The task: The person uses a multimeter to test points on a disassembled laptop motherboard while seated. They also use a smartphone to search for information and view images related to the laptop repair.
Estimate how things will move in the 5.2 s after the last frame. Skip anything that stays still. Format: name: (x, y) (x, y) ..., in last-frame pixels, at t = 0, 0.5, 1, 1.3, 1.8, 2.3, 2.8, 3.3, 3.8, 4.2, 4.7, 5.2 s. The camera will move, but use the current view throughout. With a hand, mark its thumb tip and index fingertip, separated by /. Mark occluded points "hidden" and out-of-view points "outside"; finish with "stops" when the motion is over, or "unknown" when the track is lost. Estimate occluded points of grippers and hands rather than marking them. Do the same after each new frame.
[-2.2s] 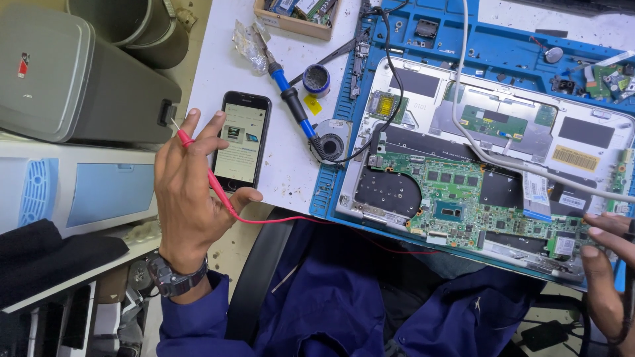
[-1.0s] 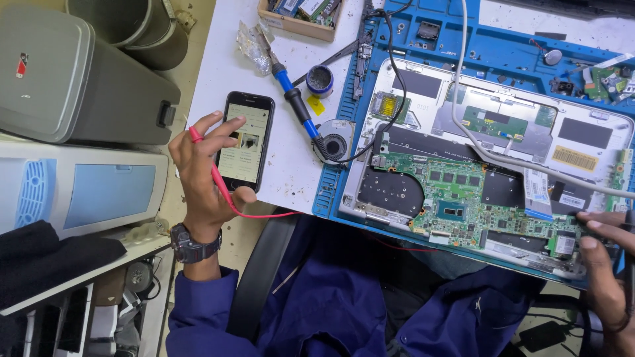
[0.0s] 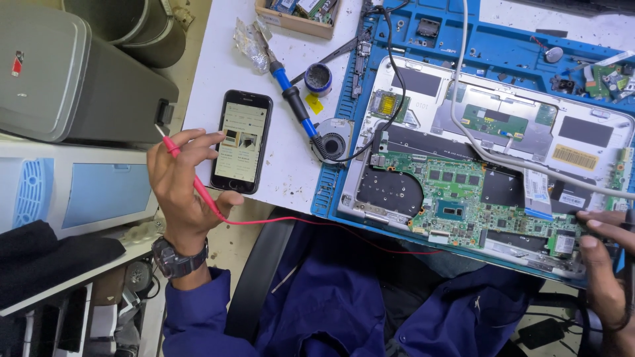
black smartphone: (241, 142) (241, 142) (245, 149) (251, 152) (384, 217) (578, 272) (631, 278) (602, 266) (568, 257) stops
red multimeter probe: (195, 180) (221, 175) (212, 171) (210, 170) (312, 234) (504, 274) (539, 244) (490, 224) (468, 225) (463, 225) (467, 223) (468, 223)
black multimeter probe: (630, 250) (629, 249) (628, 250) (630, 258) outside (563, 291) (607, 301) (609, 298) (578, 291) stops
left hand: (240, 202)/(215, 145) (286, 182)/(217, 143) (266, 180)/(218, 169) (262, 185)/(220, 162) (375, 252)/(325, 229) (559, 326)/(518, 274) (576, 265)/(545, 251) (522, 237)/(499, 228) (496, 241)/(474, 229) (489, 240)/(468, 227) (493, 240)/(475, 226) (494, 240)/(477, 225)
right hand: (586, 235)/(589, 221) (587, 236)/(591, 221) (584, 236)/(588, 224) (583, 236)/(589, 224) (602, 268)/(601, 245) (565, 279)/(522, 234) (579, 297)/(559, 236) (564, 297)/(571, 233) (539, 284)/(541, 229) (540, 282)/(539, 231) stops

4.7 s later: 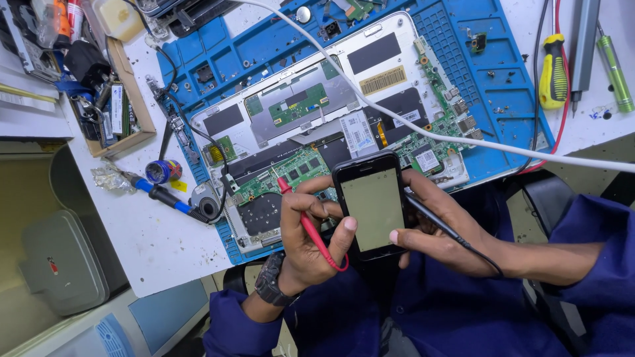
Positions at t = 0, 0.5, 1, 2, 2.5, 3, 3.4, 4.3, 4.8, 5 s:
left hand: (339, 220)/(316, 218) (339, 220)/(317, 217) (337, 220)/(316, 217) (345, 220)/(317, 178) stops

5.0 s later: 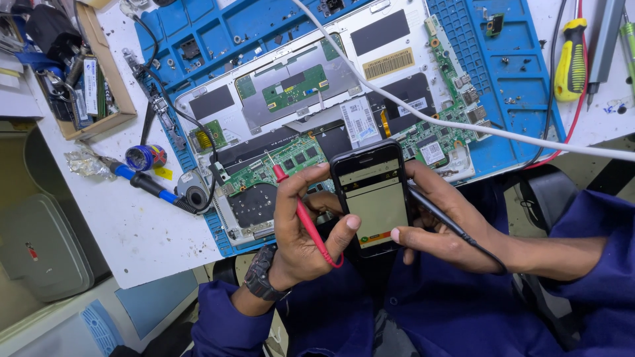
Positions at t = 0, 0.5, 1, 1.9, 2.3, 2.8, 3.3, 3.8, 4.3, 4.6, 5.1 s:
left hand: (351, 217)/(318, 167) (350, 222)/(316, 165) (347, 214)/(317, 163) (343, 218)/(314, 164) (346, 217)/(316, 164) (348, 217)/(316, 164) (367, 214)/(325, 164) (373, 215)/(326, 162) (361, 212)/(322, 171) (361, 213)/(323, 169) (357, 218)/(320, 171)
right hand: (394, 227)/(376, 180) (392, 226)/(375, 180) (390, 225)/(372, 179) (391, 218)/(370, 175) (394, 204)/(372, 180) (393, 218)/(374, 178) (390, 223)/(379, 180) (388, 222)/(379, 181) (396, 228)/(380, 177) stops

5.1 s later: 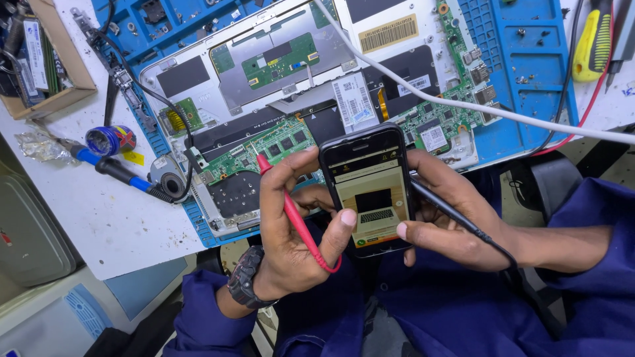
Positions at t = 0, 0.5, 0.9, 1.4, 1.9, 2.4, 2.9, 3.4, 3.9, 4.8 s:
right hand: (394, 227)/(378, 164) (396, 223)/(374, 168) (394, 223)/(375, 167) (395, 210)/(376, 170) (396, 211)/(377, 170) (396, 217)/(378, 169) (395, 221)/(379, 166) stops

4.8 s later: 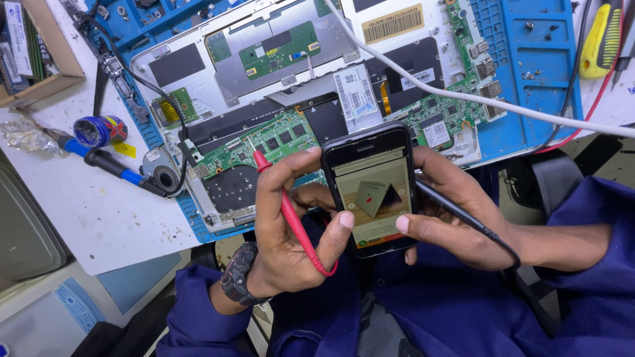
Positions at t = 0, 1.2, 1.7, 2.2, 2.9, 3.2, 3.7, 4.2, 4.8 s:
red multimeter probe: (287, 205) (287, 213) (286, 221) (288, 214) stops
left hand: (348, 215)/(310, 156) (348, 220)/(309, 165) (347, 228)/(309, 172) (347, 222)/(309, 166) stops

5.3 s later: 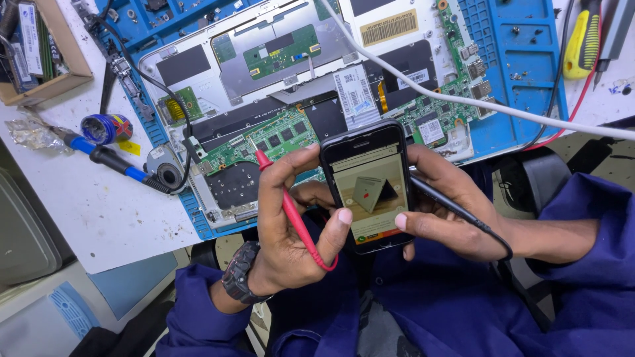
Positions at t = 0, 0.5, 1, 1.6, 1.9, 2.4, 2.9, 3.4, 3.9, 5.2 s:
right hand: (394, 217)/(377, 165) (395, 219)/(377, 165) (394, 217)/(375, 165) (398, 196)/(375, 166) (397, 194)/(375, 166) (403, 195)/(372, 162) (402, 196)/(372, 164) (403, 195)/(372, 162) (401, 195)/(371, 162) (398, 198)/(373, 165)

